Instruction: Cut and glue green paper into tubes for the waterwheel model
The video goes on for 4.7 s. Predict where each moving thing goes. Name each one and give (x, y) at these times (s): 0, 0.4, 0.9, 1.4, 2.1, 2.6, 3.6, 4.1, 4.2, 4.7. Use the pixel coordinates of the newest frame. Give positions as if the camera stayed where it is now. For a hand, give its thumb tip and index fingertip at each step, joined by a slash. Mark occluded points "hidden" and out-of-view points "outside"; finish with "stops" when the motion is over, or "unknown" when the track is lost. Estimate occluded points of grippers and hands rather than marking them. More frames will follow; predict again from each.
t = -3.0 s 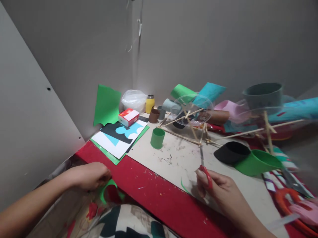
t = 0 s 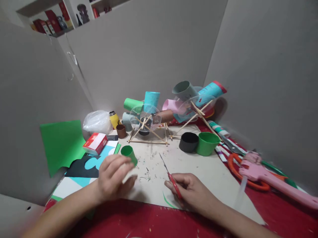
green paper tube: (129, 155) (132, 158) (149, 180) (153, 186) (156, 190) (164, 186) (147, 205) (143, 196) stops
red-handled scissors: (171, 178) (171, 176) (176, 168) (177, 166) (175, 170) (186, 167) (173, 184) (171, 193) (170, 193) (168, 193)
left hand: (132, 168)/(132, 161) (135, 160)/(132, 164) (144, 190)/(148, 190) (145, 202)/(150, 204) (150, 211)/(154, 210) unknown
right hand: (161, 183)/(180, 194) (162, 182)/(179, 194) (170, 170)/(169, 184) (173, 174)/(162, 179) (169, 184)/(157, 176) (180, 182)/(168, 183) (163, 199)/(156, 182) (173, 201)/(180, 212) (176, 203)/(181, 211) (175, 205)/(181, 206)

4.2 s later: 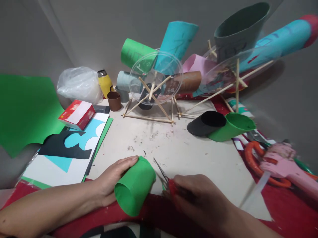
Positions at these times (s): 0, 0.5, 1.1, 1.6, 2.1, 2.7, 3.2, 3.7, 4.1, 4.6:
green paper tube: (135, 186) (134, 191) (135, 195) (134, 198) (133, 197) (133, 197) (132, 196) (135, 202) (134, 198) (134, 188)
red-handled scissors: (168, 182) (167, 184) (163, 185) (165, 188) (166, 190) (166, 191) (167, 190) (165, 190) (169, 190) (169, 187)
left hand: (141, 158)/(142, 165) (139, 167)/(142, 167) (138, 170)/(144, 171) (139, 171)/(144, 172) (138, 170)/(143, 171) (137, 170)/(143, 172) (138, 170)/(145, 171) (143, 175)/(148, 176) (142, 167)/(147, 171) (136, 156)/(153, 182)
right hand: (175, 194)/(180, 205) (174, 198)/(183, 203) (173, 199)/(178, 202) (175, 202)/(182, 205) (175, 205)/(187, 210) (178, 203)/(186, 210) (180, 198)/(186, 209) (179, 204)/(185, 211) (182, 201)/(193, 211) (173, 200)/(195, 204)

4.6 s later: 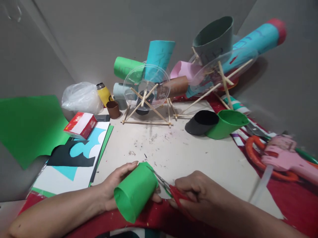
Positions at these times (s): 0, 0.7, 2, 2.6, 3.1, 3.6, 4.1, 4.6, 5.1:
green paper tube: (136, 192) (135, 187) (137, 193) (137, 197) (135, 200) (137, 204) (137, 205) (136, 207) (136, 208)
red-handled scissors: (170, 188) (172, 187) (172, 187) (172, 189) (174, 192) (173, 192) (173, 193) (173, 193) (174, 196)
left hand: (135, 160)/(154, 184) (131, 161)/(148, 171) (137, 165)/(149, 175) (139, 170)/(152, 180) (139, 170)/(152, 183) (142, 173)/(154, 185) (142, 175)/(155, 187) (142, 174)/(154, 188) (143, 174)/(156, 192)
right hand: (176, 202)/(196, 204) (172, 201)/(193, 204) (170, 203)/(194, 205) (174, 203)/(196, 204) (178, 205)/(199, 207) (181, 212)/(201, 206) (175, 206)/(201, 204) (176, 210)/(202, 207) (182, 211)/(202, 207)

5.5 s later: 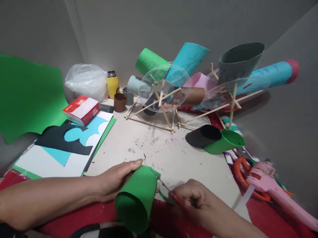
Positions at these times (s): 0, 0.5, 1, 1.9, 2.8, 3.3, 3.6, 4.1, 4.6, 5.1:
green paper tube: (137, 199) (138, 198) (138, 198) (136, 202) (136, 205) (136, 207) (135, 204) (133, 200) (134, 202) (132, 200)
left hand: (145, 161)/(157, 181) (146, 165)/(158, 186) (146, 165)/(158, 188) (148, 166)/(155, 190) (149, 168)/(153, 192) (148, 168)/(154, 196) unknown
right hand: (175, 207)/(195, 208) (171, 204)/(191, 208) (174, 203)/(189, 208) (173, 207)/(190, 211) (175, 209)/(190, 212) (176, 212)/(190, 214) (176, 207)/(189, 211) (174, 207)/(188, 211) (176, 210)/(187, 215) (171, 202)/(192, 208)

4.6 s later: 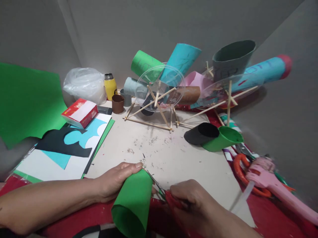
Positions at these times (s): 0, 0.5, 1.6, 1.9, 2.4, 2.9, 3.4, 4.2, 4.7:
green paper tube: (133, 202) (131, 200) (138, 192) (145, 183) (134, 189) (132, 196) (132, 201) stops
red-handled scissors: (164, 193) (170, 188) (180, 166) (192, 162) (173, 181) (164, 189) (160, 191) (161, 194) (163, 195)
small green paper offcut: hidden (152, 166) (160, 147) (171, 143) (153, 144) stops
left hand: (145, 163)/(154, 189) (142, 160)/(153, 183) (137, 154)/(151, 175) (137, 159)/(151, 168) (140, 155)/(149, 176) (143, 157)/(150, 179) (144, 161)/(149, 184) (147, 163)/(149, 185) (148, 164)/(151, 185)
right hand: (176, 209)/(186, 214) (170, 201)/(191, 206) (188, 164)/(187, 195) (201, 155)/(198, 187) (168, 195)/(187, 206) (166, 206)/(178, 212) (165, 206)/(175, 209) (172, 209)/(177, 214) (172, 208)/(179, 215)

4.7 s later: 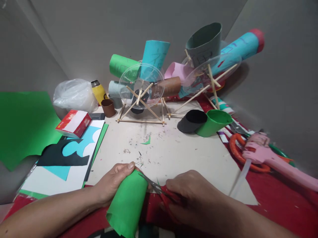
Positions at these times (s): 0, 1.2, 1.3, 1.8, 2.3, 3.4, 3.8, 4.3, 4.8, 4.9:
green paper tube: (127, 204) (128, 204) (128, 204) (129, 205) (127, 194) (129, 194) (130, 197) stops
left hand: (138, 162)/(146, 182) (137, 163)/(147, 187) (137, 163)/(148, 187) (138, 165)/(149, 190) (132, 159)/(144, 174) (133, 159)/(145, 175) (139, 162)/(147, 179) stops
right hand: (172, 201)/(178, 206) (173, 201)/(178, 208) (172, 200)/(179, 207) (175, 203)/(181, 207) (175, 194)/(180, 204) (171, 193)/(177, 203) (172, 196)/(176, 204) stops

